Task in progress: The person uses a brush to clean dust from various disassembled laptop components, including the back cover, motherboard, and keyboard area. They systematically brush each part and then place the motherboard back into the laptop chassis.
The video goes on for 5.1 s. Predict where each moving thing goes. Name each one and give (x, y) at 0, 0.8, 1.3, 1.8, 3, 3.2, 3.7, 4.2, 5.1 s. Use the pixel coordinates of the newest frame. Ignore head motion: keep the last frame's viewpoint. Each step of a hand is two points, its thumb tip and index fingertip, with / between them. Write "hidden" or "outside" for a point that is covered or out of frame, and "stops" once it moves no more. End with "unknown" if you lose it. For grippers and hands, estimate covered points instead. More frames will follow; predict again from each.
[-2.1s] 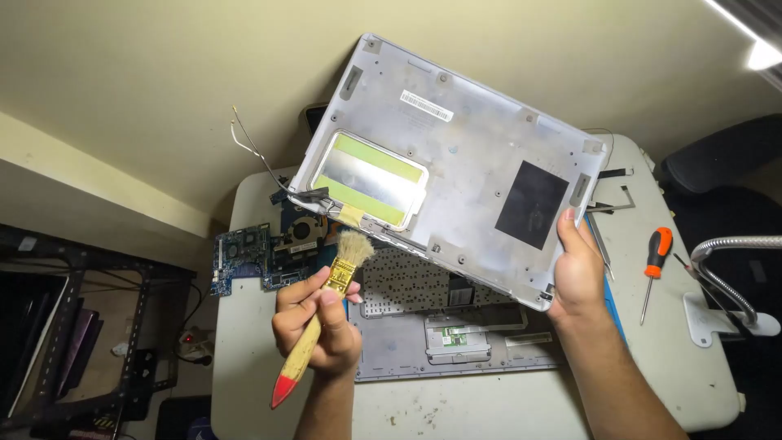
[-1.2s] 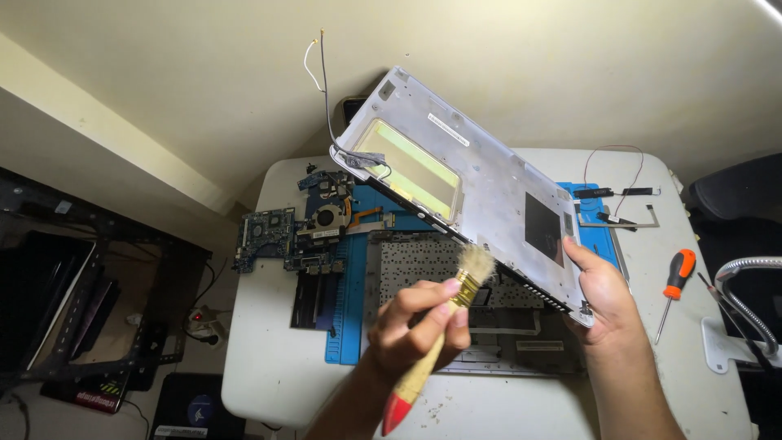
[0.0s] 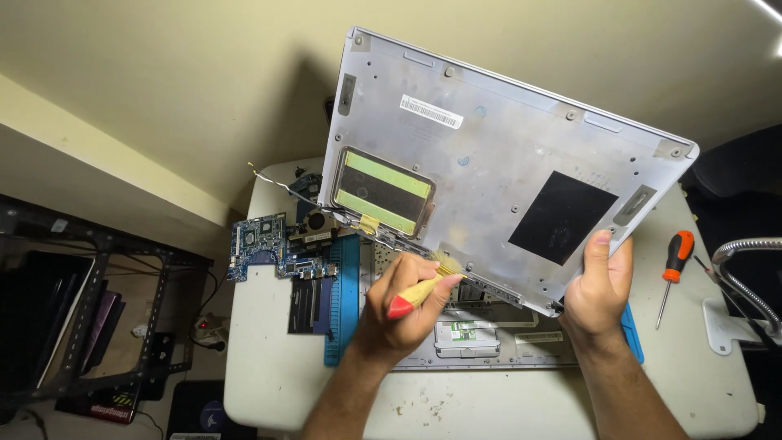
silver laptop back cover: (491, 171) (507, 165) (507, 169) (508, 171) (472, 194) (477, 201) (484, 209) (514, 146) (540, 80)
wooden brush with red tip: (423, 288) (278, 240) (295, 234) (360, 252) (180, 313) (178, 317) (178, 318) (310, 143) (411, 106)
left hand: (456, 279)/(434, 278) (301, 220)/(296, 220) (319, 213)/(308, 216) (388, 244)/(370, 246) (144, 314)/(156, 305) (148, 310)/(166, 290) (72, 369)/(133, 314) (349, 129)/(322, 169) (437, 95)/(419, 87)
right hand: (606, 233)/(599, 201) (616, 227)/(610, 197) (617, 234)/(604, 217) (622, 242)/(613, 225) (620, 241)/(605, 250) (617, 244)/(602, 255) (629, 243)/(619, 222) (674, 192)/(659, 181) (702, 80)/(725, 78)

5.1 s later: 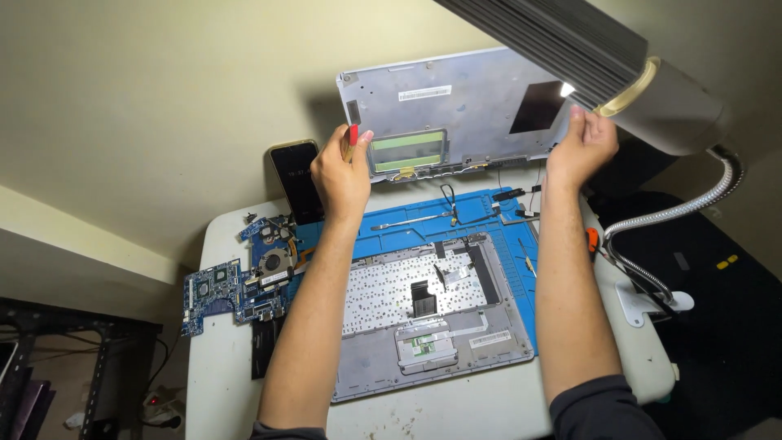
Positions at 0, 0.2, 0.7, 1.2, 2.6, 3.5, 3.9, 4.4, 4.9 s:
silver laptop back cover: (455, 115) (449, 122) (449, 134) stops
wooden brush with red tip: (349, 144) (356, 143) (362, 155) (341, 210) (402, 272) (403, 294) (435, 263) (443, 266) (445, 270)
cooling fan with copper heatsink: (276, 263) (276, 263) (276, 263) (276, 263) (276, 263) (276, 263) (277, 262) (278, 260) (319, 200)
black keyboard ribbon cable: (423, 298) (423, 298) (423, 298) (423, 298) (433, 345) (427, 319) (427, 304) stops
left hand: (371, 133)/(355, 128) (371, 136)/(355, 131) (375, 152)/(365, 145) (339, 186)/(350, 199) (419, 277)/(415, 270) (420, 297)/(419, 291) (314, 257)/(287, 239) (304, 269)/(270, 244) (345, 216)/(313, 191)
right hand: (576, 107)/(591, 103) (553, 116)/(565, 102) (534, 130)/(545, 115) (448, 261)/(424, 246) (440, 394)/(430, 342) (432, 313)/(423, 294) (446, 277)/(440, 265) (454, 276)/(449, 264) (453, 271)/(449, 267)

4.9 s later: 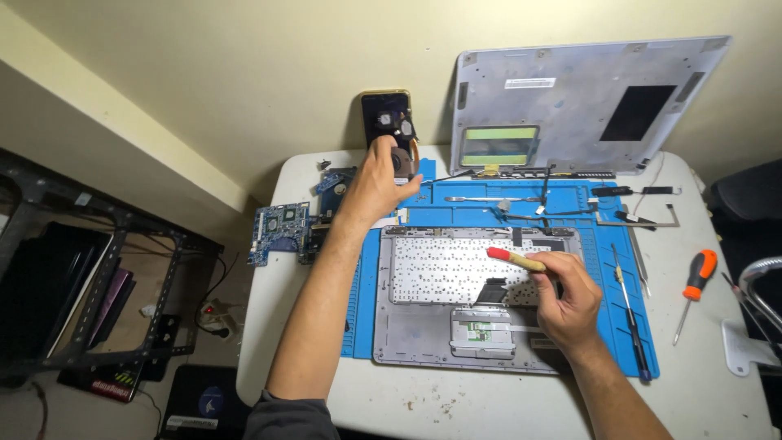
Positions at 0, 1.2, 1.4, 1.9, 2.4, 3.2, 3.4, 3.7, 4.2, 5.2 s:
wooden brush with red tip: (523, 262) (615, 246) (643, 251) (655, 254) (642, 250) (453, 238) (508, 257) (542, 257) (593, 296) (537, 268)
cooling fan with copper heatsink: (398, 159) (459, 176) (505, 186) (591, 204) (570, 197) (561, 188) stops
black keyboard ribbon cable: (492, 291) (492, 291) (492, 291) (492, 291) (492, 291) (488, 328) (487, 345) stops
left hand: (422, 181)/(394, 148) (465, 204)/(469, 158) (499, 209)/(518, 165) (569, 221)/(597, 184) (557, 211)/(579, 175) (461, 246)/(460, 242) (524, 270)/(521, 273) (559, 270)/(546, 272) (606, 304)/(578, 307) (551, 279)/(536, 281)
right hand: (532, 264)/(529, 259) (603, 258)/(622, 251) (622, 260)/(640, 255) (634, 265)/(653, 260) (625, 264)/(641, 257) (504, 336)/(498, 323) (499, 350)/(488, 332) (501, 349)/(490, 336) (501, 346)/(492, 336) (494, 349)/(484, 334)

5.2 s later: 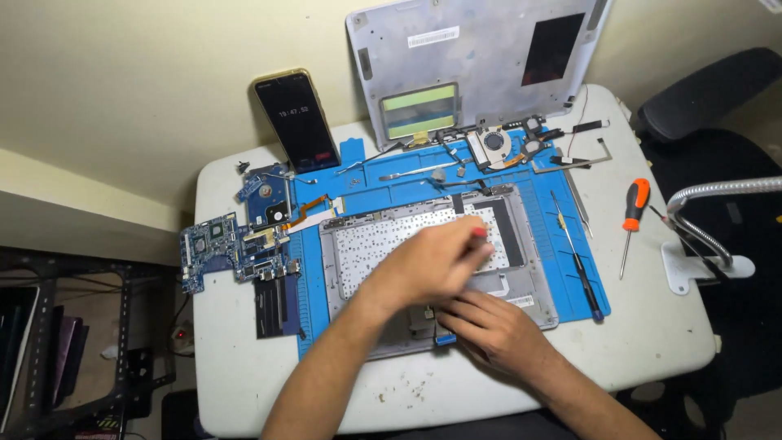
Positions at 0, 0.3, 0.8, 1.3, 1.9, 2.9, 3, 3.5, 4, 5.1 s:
wooden brush with red tip: (477, 240) (372, 201) (379, 181) (367, 210) (319, 226) (300, 258) (295, 265) (294, 280) (297, 296) (370, 324)
black keyboard ribbon cable: (442, 325) (441, 310) (442, 310) (441, 309) (442, 309) (441, 310) (442, 309) (442, 309) (443, 308) (439, 276)
left hand: (491, 250)/(479, 253) (377, 194)/(378, 197) (394, 182)/(389, 199) (374, 211)/(365, 223) (322, 224)/(313, 236) (304, 254)/(298, 268) (301, 261)/(302, 276) (301, 274)/(296, 288) (302, 287)/(297, 304) (382, 317)/(379, 331)
right hand: (451, 327)/(438, 316) (450, 329)/(435, 315) (450, 327)/(437, 315) (449, 329)/(435, 316) (450, 329)/(435, 315) (451, 332)/(433, 315) (451, 332)/(433, 314) (452, 328)/(431, 315) (451, 329)/(432, 316) (454, 296)/(456, 281)

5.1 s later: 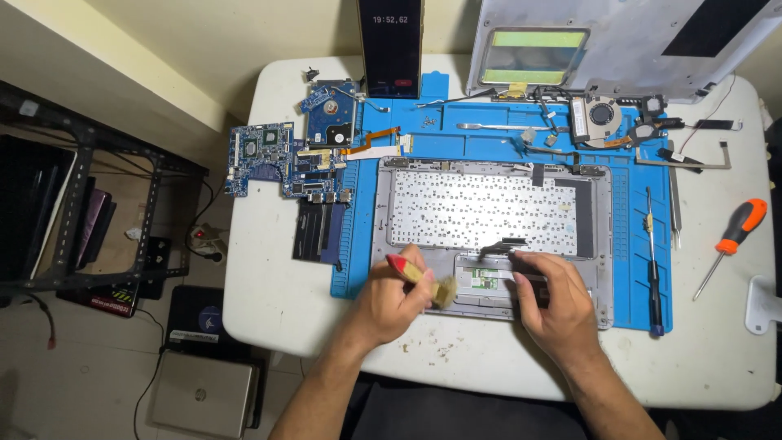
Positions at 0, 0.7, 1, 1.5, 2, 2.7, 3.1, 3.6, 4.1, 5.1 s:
wooden brush with red tip: (420, 277) (355, 279) (367, 275) (355, 258) (399, 282) (361, 187) (375, 181) (424, 137) (441, 118) (510, 139)
left hand: (436, 274)/(427, 287) (357, 278)/(348, 285) (371, 272)/(373, 282) (360, 253)/(354, 262) (409, 278)/(403, 293) (366, 184)/(353, 199) (383, 175)/(379, 189) (433, 134)/(417, 155) (453, 120)/(439, 136) (523, 134)/(513, 147)
right hand: (513, 272)/(521, 257) (513, 274)/(517, 259) (493, 300)/(509, 272) (459, 315)/(468, 291) (459, 321)/(475, 290) (459, 321)/(474, 289) (459, 321)/(474, 289) (460, 322)/(474, 288) (462, 321)/(476, 290) (466, 321)/(479, 292)

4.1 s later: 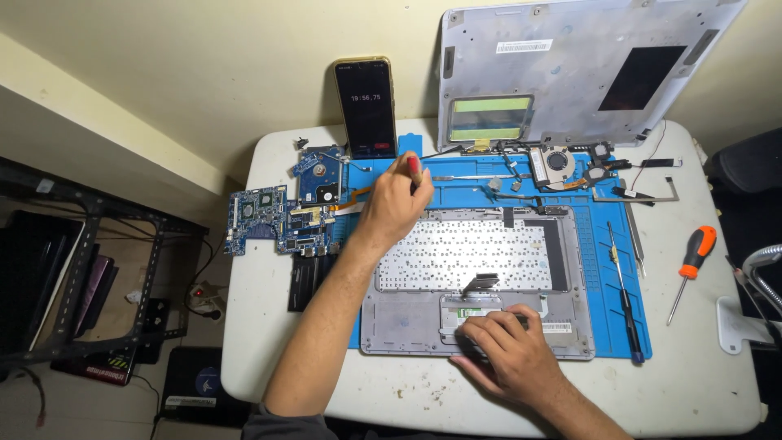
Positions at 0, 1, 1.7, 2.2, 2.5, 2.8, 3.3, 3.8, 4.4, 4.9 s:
wooden brush with red tip: (415, 174) (475, 189) (524, 214) (586, 263) (598, 296) (617, 336) (615, 345) (490, 244) (400, 251) (412, 300)
left hand: (426, 175)/(415, 189) (484, 185)/(478, 195) (521, 220)/(527, 219) (601, 289)/(574, 278) (594, 303)/(586, 303) (616, 344)/(602, 346) (610, 340)/(614, 340) (498, 239)/(491, 252) (404, 243)/(403, 255) (415, 313)/(427, 300)
right hand: (451, 360)/(462, 328) (454, 359)/(465, 330) (460, 355)/(472, 330) (463, 357)/(471, 332) (467, 357)/(473, 333) (466, 359)/(463, 329) (461, 357)/(451, 337) (462, 356)/(471, 338) (451, 363)/(458, 336) (501, 342)/(481, 333)

